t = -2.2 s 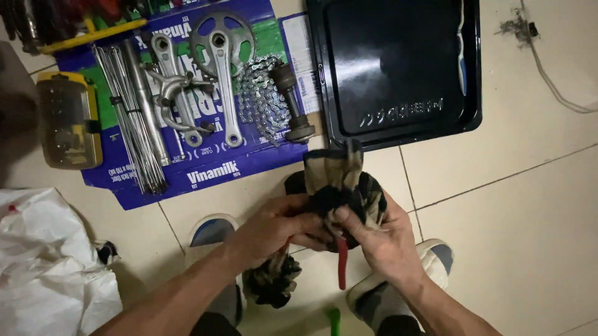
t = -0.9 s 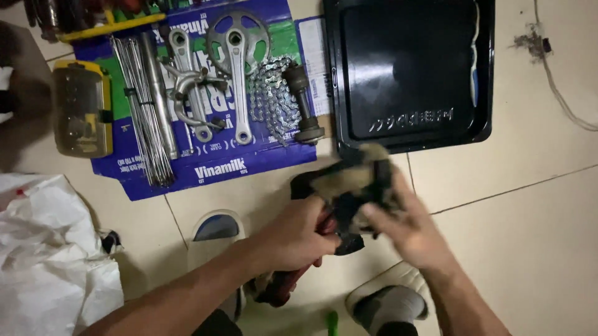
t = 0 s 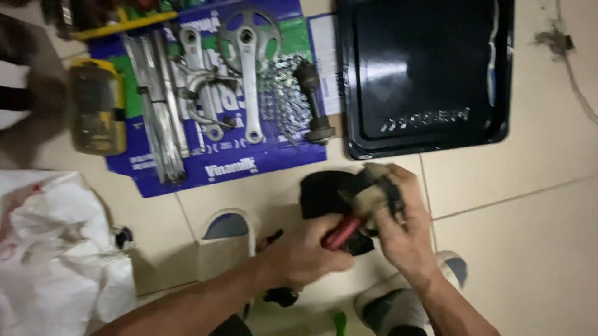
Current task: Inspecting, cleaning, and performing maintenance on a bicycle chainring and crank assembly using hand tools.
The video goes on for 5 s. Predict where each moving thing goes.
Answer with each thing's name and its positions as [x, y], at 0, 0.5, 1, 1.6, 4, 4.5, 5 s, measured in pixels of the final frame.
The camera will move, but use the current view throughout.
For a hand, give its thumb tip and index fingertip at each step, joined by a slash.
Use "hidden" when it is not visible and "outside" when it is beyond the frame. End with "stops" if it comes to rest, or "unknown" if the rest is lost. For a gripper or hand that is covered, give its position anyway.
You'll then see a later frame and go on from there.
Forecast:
red-handled pliers: [342, 231] [338, 241] [305, 193] [292, 218] outside hidden hidden
camouflage rag: [376, 194] [397, 192] [394, 184] [365, 234] [396, 228] [379, 207] [403, 199]
black cloth: [325, 196] [325, 196] [325, 196] [325, 196] [325, 196] [325, 196] [377, 176]
thin screwdriver: hidden hidden hidden hidden hidden [304, 235] [312, 214]
left hand: [343, 260]/[349, 240] [344, 262]/[361, 262] [322, 209]/[331, 203] [328, 186]/[358, 184] outside [297, 263]/[301, 247] [312, 257]/[299, 248]
right hand: [376, 204]/[378, 169] [399, 188]/[386, 183] [396, 192]/[384, 190] [370, 244]/[355, 230] [391, 238]/[400, 213] [379, 224]/[386, 200] [390, 214]/[408, 207]

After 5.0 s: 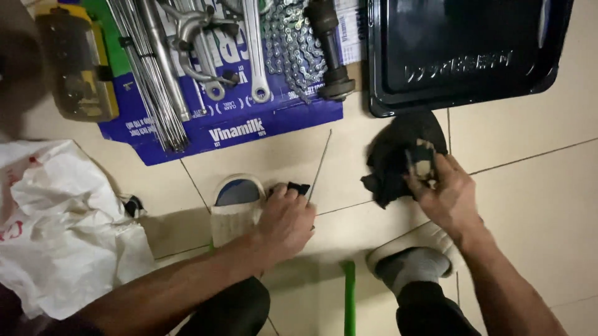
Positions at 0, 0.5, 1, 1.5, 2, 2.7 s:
camouflage rag: [416, 168] [386, 226] [359, 221] [424, 180] [433, 181] [353, 218]
black cloth: [404, 147] [391, 174] stops
thin screwdriver: [315, 182] [319, 182] [335, 199] [365, 223] [359, 204] [328, 187]
left hand: [315, 226]/[301, 217] [314, 210]/[300, 208] [325, 219]/[314, 213] [348, 247]/[343, 237] [340, 241]/[341, 237] [335, 196]/[340, 197]
right hand: [401, 183]/[421, 177] [379, 229]/[372, 221] [353, 223]/[347, 219] [412, 180]/[406, 173] [425, 176]/[420, 173] [350, 236]/[339, 208]

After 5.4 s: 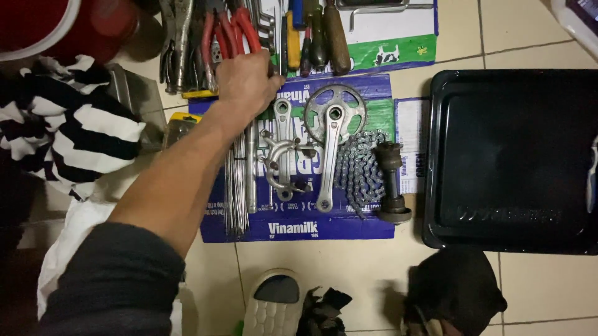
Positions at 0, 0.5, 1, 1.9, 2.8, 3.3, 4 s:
camouflage rag: hidden hidden [408, 324] [455, 222] stops
white sack with red print: [75, 238] [75, 238] [75, 238] [75, 238] [75, 238] outside hidden
left hand: [275, 77]/[260, 72] [274, 94]/[260, 72] [279, 80]/[265, 73] outside outside outside unknown

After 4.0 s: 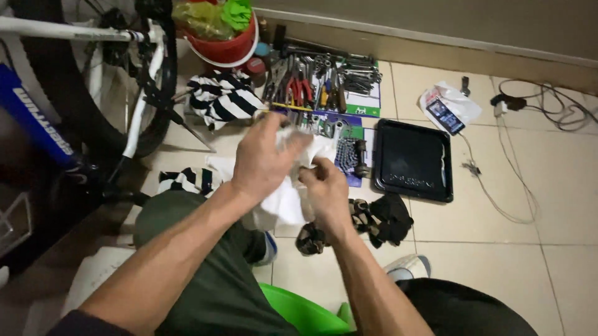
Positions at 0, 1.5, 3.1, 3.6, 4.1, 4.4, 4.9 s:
white sack with red print: [278, 182] [334, 211] hidden hidden [292, 175] [295, 166] [292, 176]
bundle of metal spokes: [283, 131] [283, 131] [283, 131] [274, 103] [284, 104] [308, 70] [340, 73]
left hand: [304, 141]/[292, 126] [299, 212]/[305, 201] unknown
right hand: [294, 173]/[315, 158] [340, 207]/[359, 205] [261, 122]/[280, 106] [267, 125]/[277, 116] [278, 118]/[283, 111] [303, 104]/[301, 91] [316, 121]/[316, 101]

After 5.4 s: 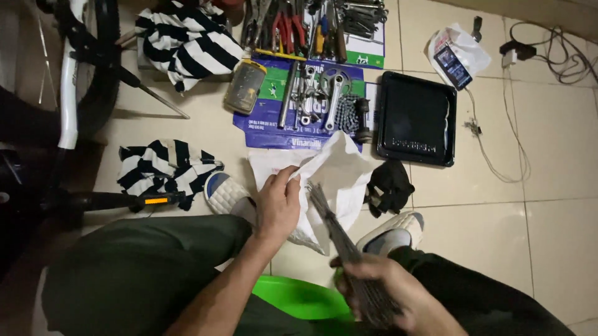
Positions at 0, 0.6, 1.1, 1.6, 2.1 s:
white sack with red print: [316, 187] [345, 189] [326, 181] [299, 189] [357, 184]
bundle of metal spokes: [348, 252] [332, 218] [319, 190] [330, 190] [344, 189]
left hand: [296, 183]/[298, 168] [312, 197]/[319, 187] [300, 188]/[304, 184] [306, 184]/[310, 175] [306, 179]/[319, 164]
right hand: [349, 264]/[336, 262] [365, 190]/[370, 191] [368, 185]/[400, 173] [351, 192]/[369, 192] [422, 213]/[420, 207]

